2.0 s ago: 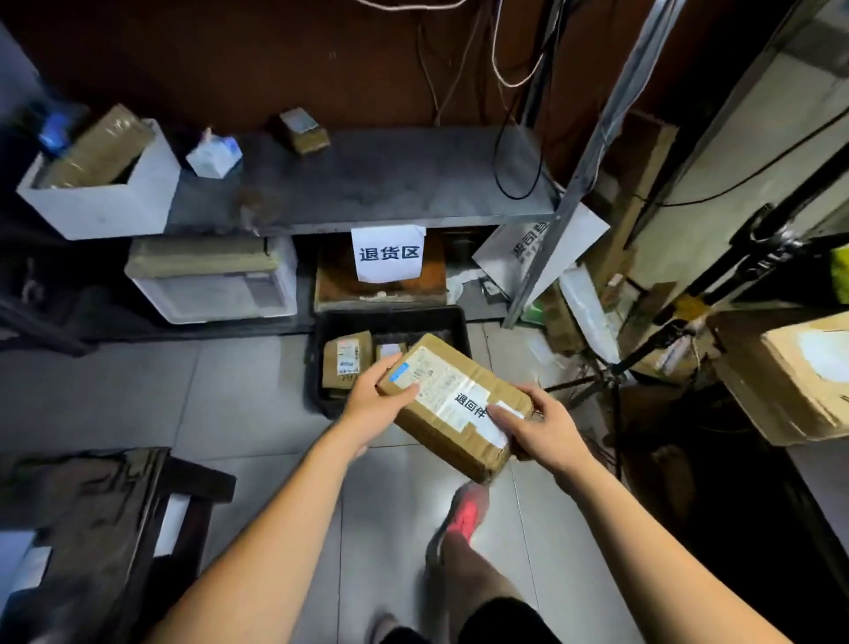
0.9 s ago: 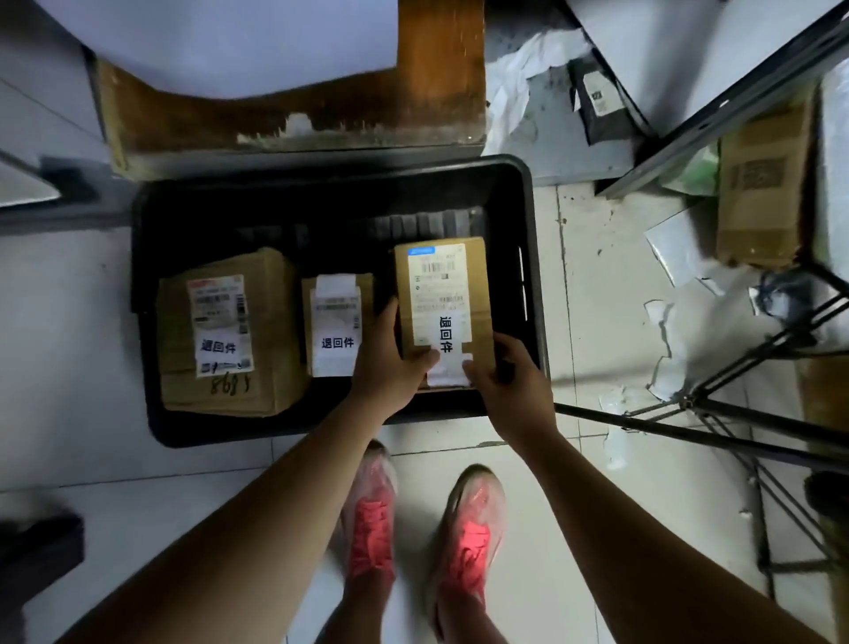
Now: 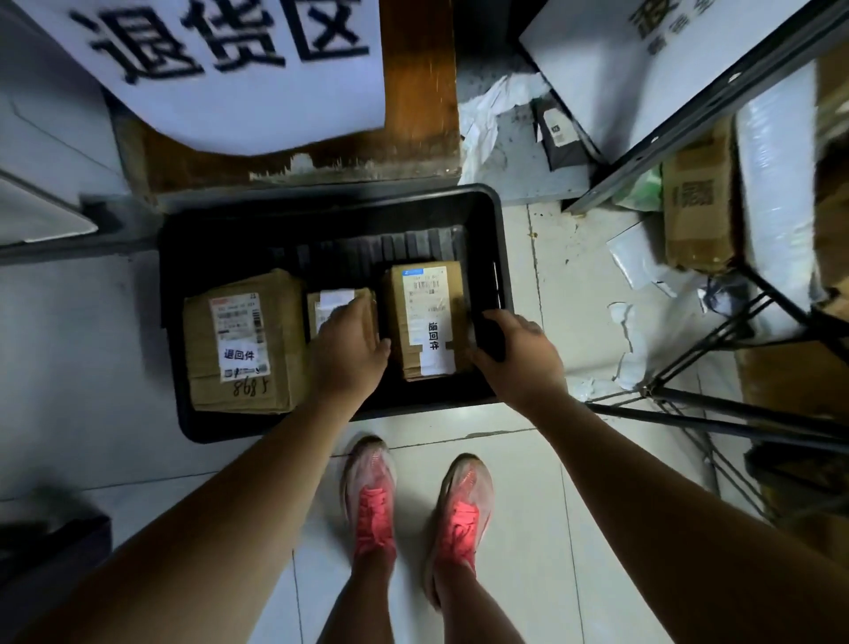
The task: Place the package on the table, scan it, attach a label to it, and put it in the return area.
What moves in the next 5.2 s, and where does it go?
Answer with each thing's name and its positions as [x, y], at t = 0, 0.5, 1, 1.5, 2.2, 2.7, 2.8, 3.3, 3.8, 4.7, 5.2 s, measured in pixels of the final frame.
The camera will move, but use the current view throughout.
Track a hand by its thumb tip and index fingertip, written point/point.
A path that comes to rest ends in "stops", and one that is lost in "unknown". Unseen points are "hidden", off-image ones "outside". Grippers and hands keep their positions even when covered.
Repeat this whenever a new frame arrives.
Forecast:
left hand: [389, 338]/[363, 296] [260, 305]/[208, 70] unknown
right hand: [472, 346]/[488, 311] outside unknown

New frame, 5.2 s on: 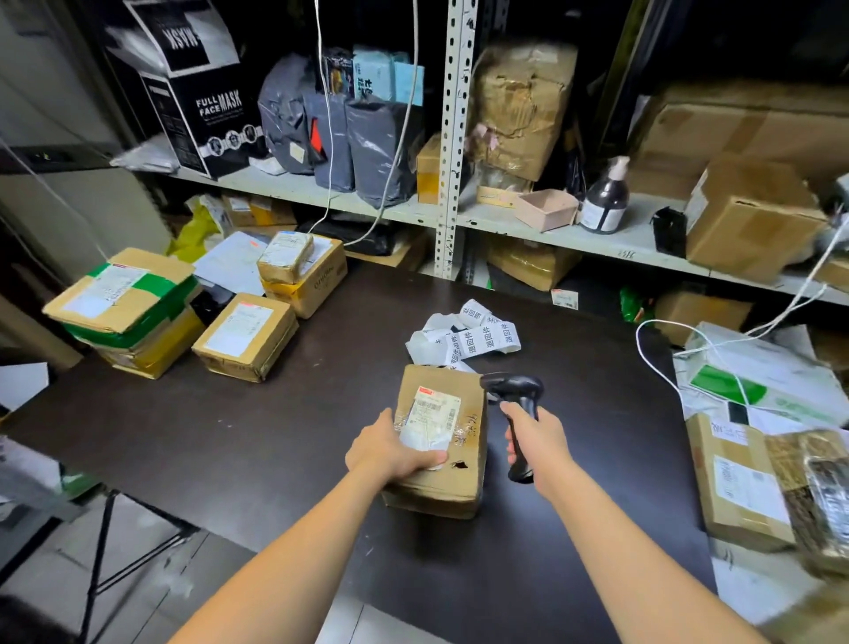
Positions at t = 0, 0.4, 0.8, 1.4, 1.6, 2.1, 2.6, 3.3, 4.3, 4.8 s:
large cardboard box with handwriting and a hole: [438, 436] [450, 434] [449, 435] [449, 435] [448, 436] [447, 451] [445, 460] stops
black barcode scanner: [519, 412] [506, 409] [505, 411] [509, 410] [509, 409] [548, 422] [538, 460] [529, 470] stops
left hand: [449, 453]/[401, 422] [465, 449]/[409, 429] [467, 450]/[409, 429] [466, 451]/[409, 434] [467, 450]/[409, 433] [458, 478]/[408, 445] [442, 429]/[411, 382] [452, 387]/[442, 371] [444, 353]/[447, 348] [445, 363]/[451, 359]
right hand: [505, 410]/[510, 423] [494, 415]/[506, 426] [491, 417]/[504, 429] [493, 414]/[504, 425] [494, 416]/[505, 427] [541, 429]/[544, 446] [526, 481]/[552, 465] [475, 365]/[455, 350] [449, 349]/[440, 352] [450, 355]/[441, 357]

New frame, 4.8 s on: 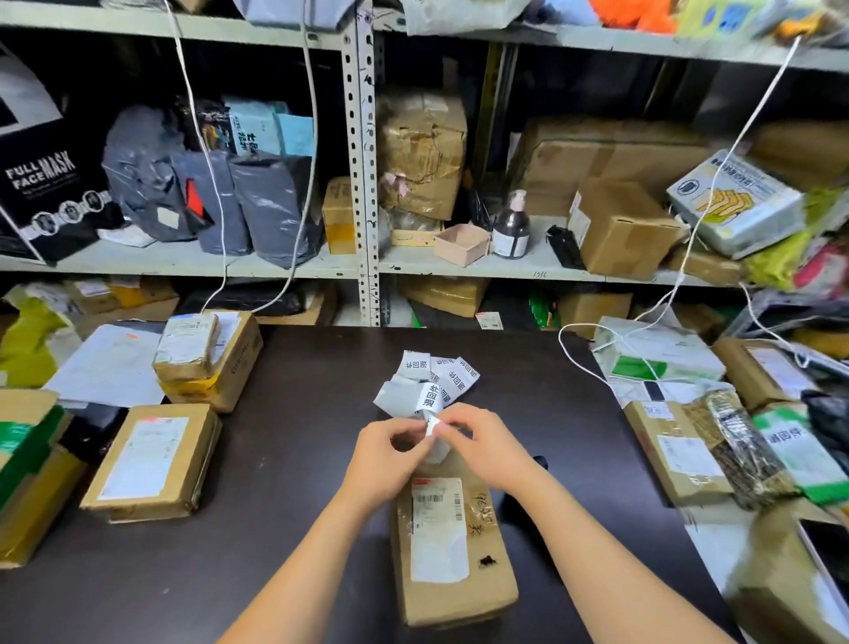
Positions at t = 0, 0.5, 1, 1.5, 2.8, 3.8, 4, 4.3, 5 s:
large cardboard box with handwriting and a hole: [450, 536] [450, 536] [450, 536] [450, 536] [450, 536] [450, 536] [446, 531] [446, 534] [296, 610]
white return sticker: hidden hidden [417, 413] [388, 404] [447, 534] [441, 539] [440, 537] [439, 540] [277, 630]
left hand: [436, 434]/[440, 428] [440, 425]/[445, 432] [408, 416]/[410, 436] [374, 402]/[380, 414] [429, 535]/[437, 534] [428, 537]/[418, 514] [418, 541]/[392, 509] [425, 555]/[423, 526] outside/[234, 608]
right hand: [437, 424]/[427, 428] [440, 420]/[433, 432] [445, 414]/[445, 429] [462, 393]/[464, 392] [453, 534]/[460, 509] [462, 537]/[465, 517] [475, 534]/[495, 494] [473, 534]/[474, 512] [327, 604]/[332, 553]

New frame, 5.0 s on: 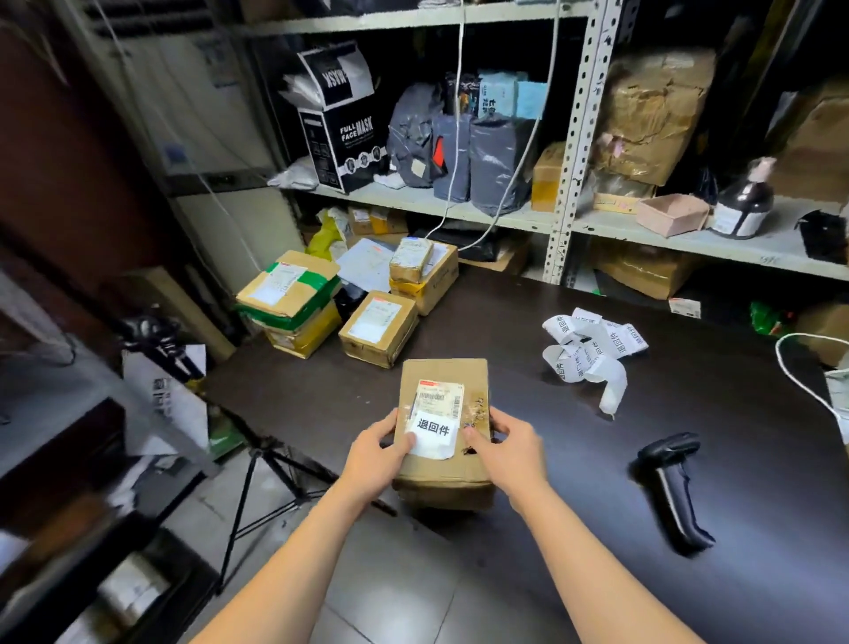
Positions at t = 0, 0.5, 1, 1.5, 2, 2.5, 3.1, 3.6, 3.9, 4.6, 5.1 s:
large cardboard box with handwriting and a hole: [444, 428] [165, 503] outside outside outside outside outside outside hidden hidden hidden
white return sticker: [432, 426] [153, 507] outside outside outside outside hidden hidden hidden hidden hidden
left hand: [412, 431]/[413, 402] [115, 525]/[111, 495] outside outside outside outside outside outside [108, 437]/[110, 392] [339, 335]/[341, 314] [369, 324]/[368, 311]
right hand: [466, 428]/[476, 405] [185, 491]/[210, 454] outside outside outside outside outside [45, 522]/[74, 480] [173, 440]/[203, 402] [376, 347]/[402, 339] [391, 326]/[397, 320]

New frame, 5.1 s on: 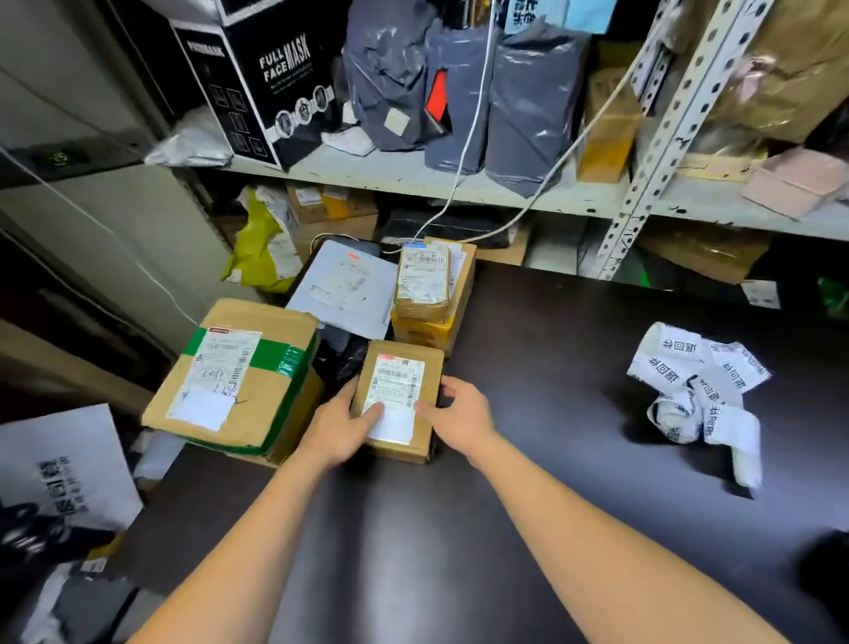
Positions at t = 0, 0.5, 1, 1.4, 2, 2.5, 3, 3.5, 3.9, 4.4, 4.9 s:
small cardboard box with red-marked label: [398, 398] [466, 422] [664, 532] [738, 569] [730, 562] [739, 540] [741, 543] [738, 542] [742, 552] [741, 547] [737, 544]
black barcode scanner: [825, 574] [825, 574] [825, 574] [825, 574] [839, 552] outside outside outside [828, 545] [806, 546] [815, 579]
left hand: [382, 406]/[370, 375] [446, 429]/[448, 396] [650, 556]/[644, 512] [759, 611]/[725, 548] [771, 621]/[685, 543] [782, 591]/[686, 542] [781, 592]/[686, 544] [777, 592]/[682, 539] [790, 607]/[678, 538] [799, 591]/[670, 457] [791, 588]/[672, 463]
right hand: [418, 404]/[422, 388] [488, 430]/[487, 407] [703, 553]/[693, 517] [780, 584]/[765, 552] outside outside outside outside outside [841, 588]/outside [764, 434]/[756, 408]

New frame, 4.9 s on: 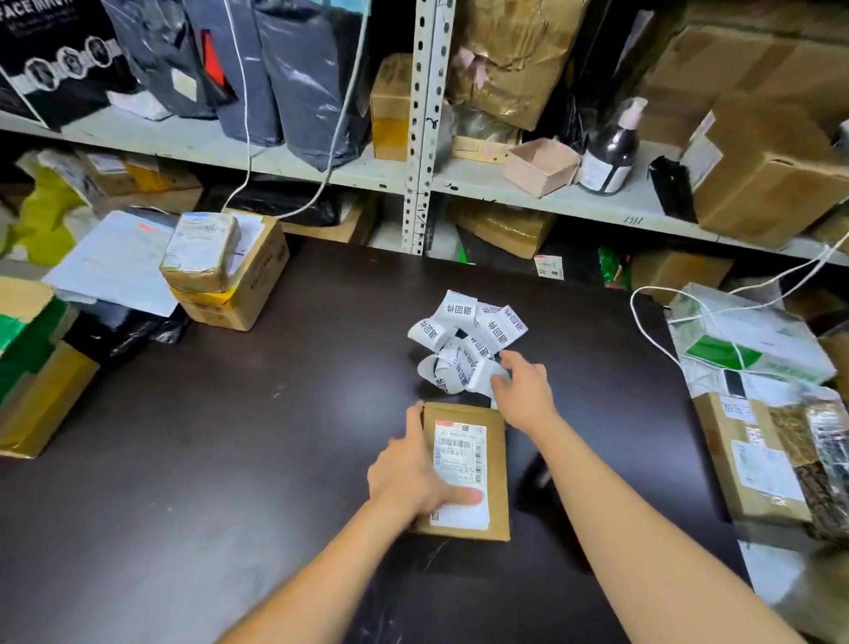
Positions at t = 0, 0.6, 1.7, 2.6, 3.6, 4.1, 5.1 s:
small cardboard box with red-marked label: [460, 470] [464, 477] [464, 477] [464, 477] [464, 477] [464, 477] [386, 578]
strip of white return labels: [466, 345] [482, 356] [493, 363] [481, 352] stops
white return sticker: hidden hidden [515, 402] [505, 440] [468, 496] [459, 497] [399, 619]
left hand: [482, 497]/[422, 409] [495, 441]/[452, 393] [502, 399]/[514, 414] [516, 468]/[486, 438] [451, 482]/[454, 487] [439, 492]/[436, 467] outside/[354, 586]
right hand: [499, 377]/[501, 357] [515, 394]/[509, 392] [558, 409]/[551, 417] [521, 433]/[528, 404] [478, 488]/[481, 489] [471, 497]/[469, 474] [416, 595]/[410, 557]

